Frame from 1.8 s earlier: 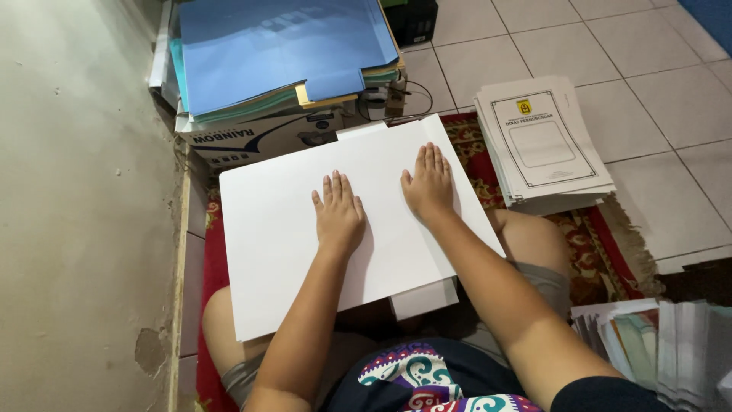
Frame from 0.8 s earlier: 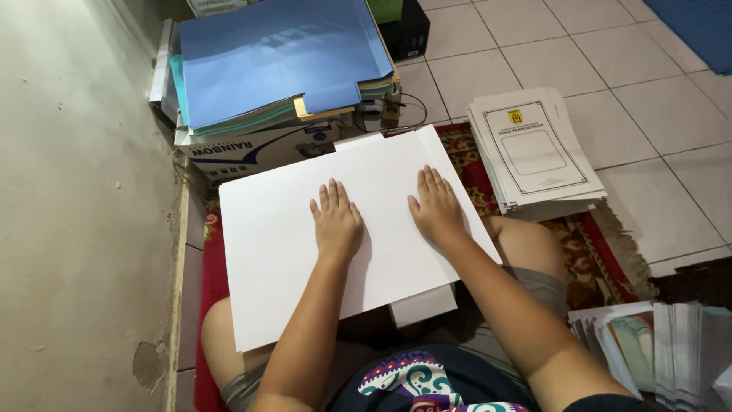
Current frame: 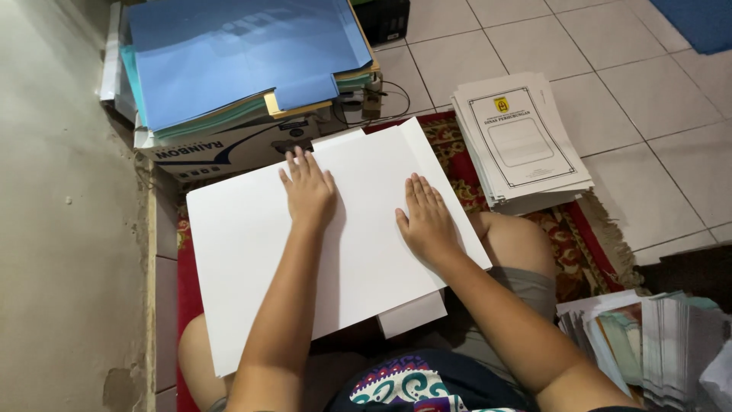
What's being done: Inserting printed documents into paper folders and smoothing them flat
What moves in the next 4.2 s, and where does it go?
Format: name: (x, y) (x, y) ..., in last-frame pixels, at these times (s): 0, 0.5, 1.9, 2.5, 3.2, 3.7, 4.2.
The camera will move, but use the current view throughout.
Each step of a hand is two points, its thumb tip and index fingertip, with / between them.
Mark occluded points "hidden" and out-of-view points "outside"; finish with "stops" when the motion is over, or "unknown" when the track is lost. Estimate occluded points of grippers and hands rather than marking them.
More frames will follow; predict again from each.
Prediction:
left hand: (328, 174)/(308, 155) (361, 261)/(348, 234) (341, 210)/(331, 187) (333, 193)/(320, 172) (329, 194)/(317, 173) (335, 196)/(322, 176) (375, 241)/(349, 202)

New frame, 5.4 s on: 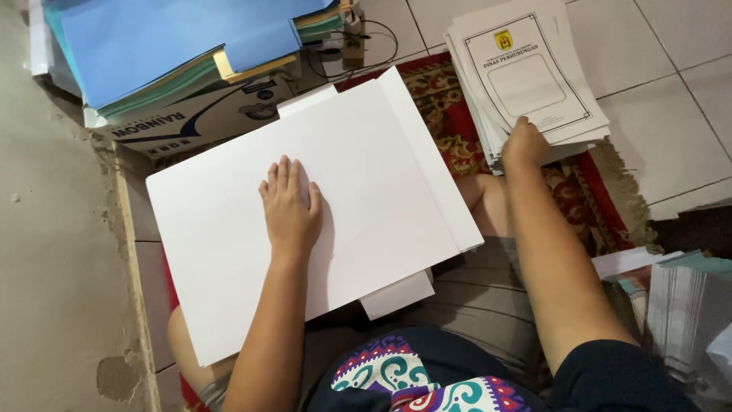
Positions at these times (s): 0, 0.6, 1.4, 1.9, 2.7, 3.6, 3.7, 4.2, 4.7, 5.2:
white printed folder with yellow logo: (524, 80) (408, 95) (343, 187) (361, 191) (358, 193) (349, 196) (348, 197) (345, 184) (295, 224) (300, 215)
left hand: (313, 186)/(297, 164) (296, 180)/(298, 164) (293, 195)/(285, 174) (301, 203)/(282, 175) (302, 223)/(286, 183) (304, 221)/(286, 180) (304, 221)/(287, 179) (294, 211)/(291, 180) (198, 245)/(187, 220) (286, 199)/(274, 170)
right hand: (519, 136)/(523, 126) (408, 212)/(400, 191) (406, 204)/(420, 167) (436, 176)/(434, 147) (429, 177)/(427, 149) (412, 191)/(416, 157) (410, 192)/(414, 156) (404, 167)/(372, 154) (307, 248)/(295, 219) (310, 247)/(299, 224)

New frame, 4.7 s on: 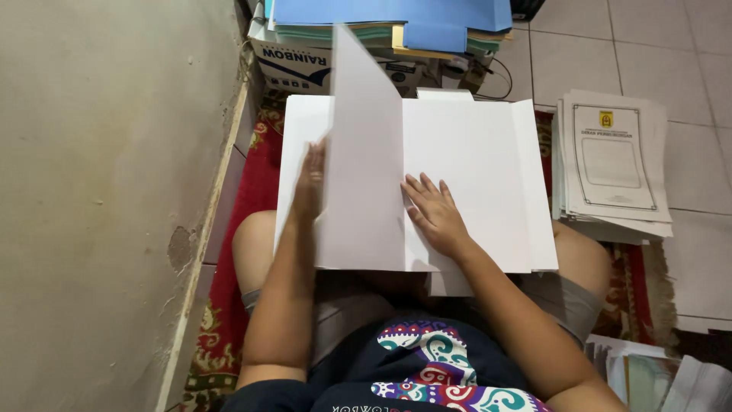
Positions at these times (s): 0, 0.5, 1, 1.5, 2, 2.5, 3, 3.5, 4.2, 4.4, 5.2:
left hand: (316, 166)/(317, 142) (401, 163)/(404, 135) (381, 149)/(383, 122) (378, 145)/(382, 122) (374, 146)/(378, 122) (371, 147)/(370, 120) (404, 185)/(409, 159) (413, 147)/(409, 122) (411, 181)/(405, 155) (410, 199)/(403, 171) (416, 120)/(405, 95)
right hand: (407, 209)/(400, 183) (404, 211)/(399, 189) (401, 134)/(399, 107) (399, 163)/(393, 134) (395, 144)/(390, 117) (414, 122)/(420, 97) (466, 152)/(482, 130) (471, 150)/(486, 128) stops

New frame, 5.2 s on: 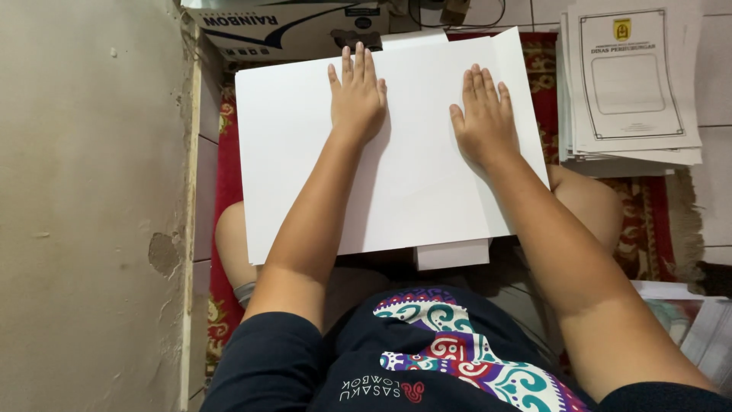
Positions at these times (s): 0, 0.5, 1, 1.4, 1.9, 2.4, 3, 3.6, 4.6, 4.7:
left hand: (382, 79)/(366, 50) (386, 196)/(378, 163) (389, 200)/(381, 164) (389, 155)/(380, 122) (382, 80)/(368, 55) (388, 150)/(378, 119) (391, 144)/(382, 114) (393, 99)/(378, 70) (257, 218)/(253, 215) (243, 222)/(243, 225)

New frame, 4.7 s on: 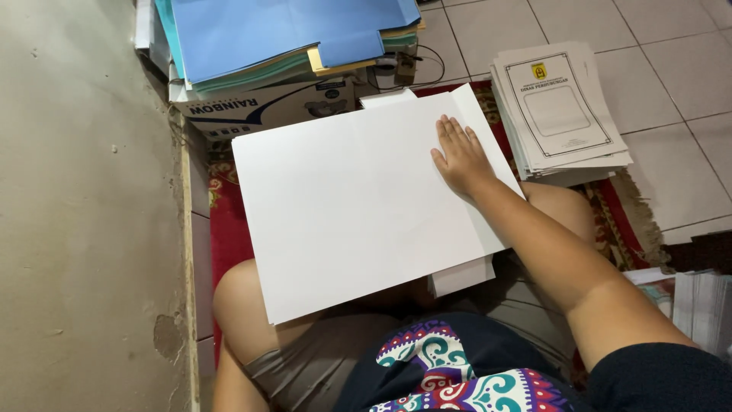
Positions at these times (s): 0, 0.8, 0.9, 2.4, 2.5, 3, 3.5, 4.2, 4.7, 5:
white printed folder with yellow logo: (551, 106) (551, 106) (551, 106) (551, 106) (551, 106) (560, 113) (559, 105) (408, 178) (413, 171) (428, 179)
left hand: (252, 294)/(252, 297) (333, 178)/(334, 187) (380, 149)/(371, 130) (379, 157)/(358, 136) (379, 156)/(358, 136) (376, 157)/(355, 137) (367, 167)/(358, 137) (344, 166)/(303, 139) (347, 167)/(306, 140) (360, 171)/(358, 155)
right hand: (432, 151)/(438, 125) (427, 157)/(435, 130) (427, 157)/(435, 130) (470, 167)/(467, 148) (528, 156)/(524, 143) (537, 174)/(555, 160) (594, 125)/(591, 138) (436, 250)/(431, 229) (478, 188)/(480, 155) (488, 193)/(487, 160)

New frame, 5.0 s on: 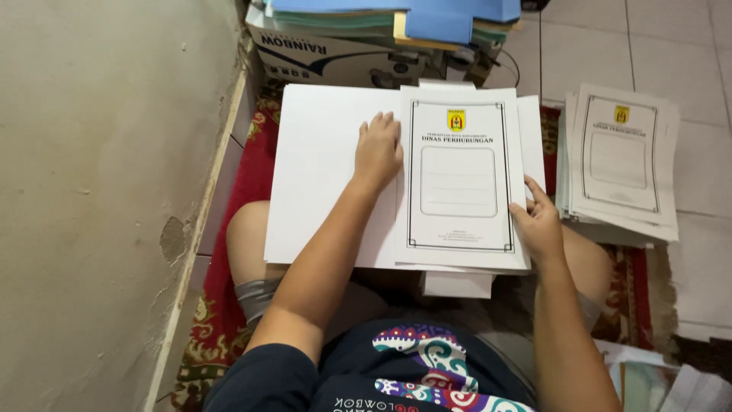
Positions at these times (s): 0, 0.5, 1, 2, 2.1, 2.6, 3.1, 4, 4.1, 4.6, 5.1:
white printed folder with yellow logo: (459, 175) (462, 181) (462, 180) (464, 173) (465, 170) (400, 179) (399, 179) (399, 182) (400, 181) (412, 181) (412, 181)
left hand: (397, 143)/(401, 127) (405, 166)/(402, 132) (406, 169)/(405, 132) (404, 167)/(405, 134) (401, 165)/(405, 134) (353, 138)/(361, 123) (375, 163)/(368, 141) (379, 141)/(381, 116) (379, 141)/(381, 115) (406, 185)/(408, 158) (419, 142)/(415, 117)
right hand: (512, 206)/(524, 174) (525, 214)/(535, 184) (524, 210)/(535, 179) (560, 181)/(530, 160) (526, 177)/(505, 157) (389, 205)/(398, 171) (390, 203)/(395, 172) (391, 125)/(395, 98) (394, 138)/(398, 109) (457, 171)/(470, 149) (457, 172)/(472, 148)

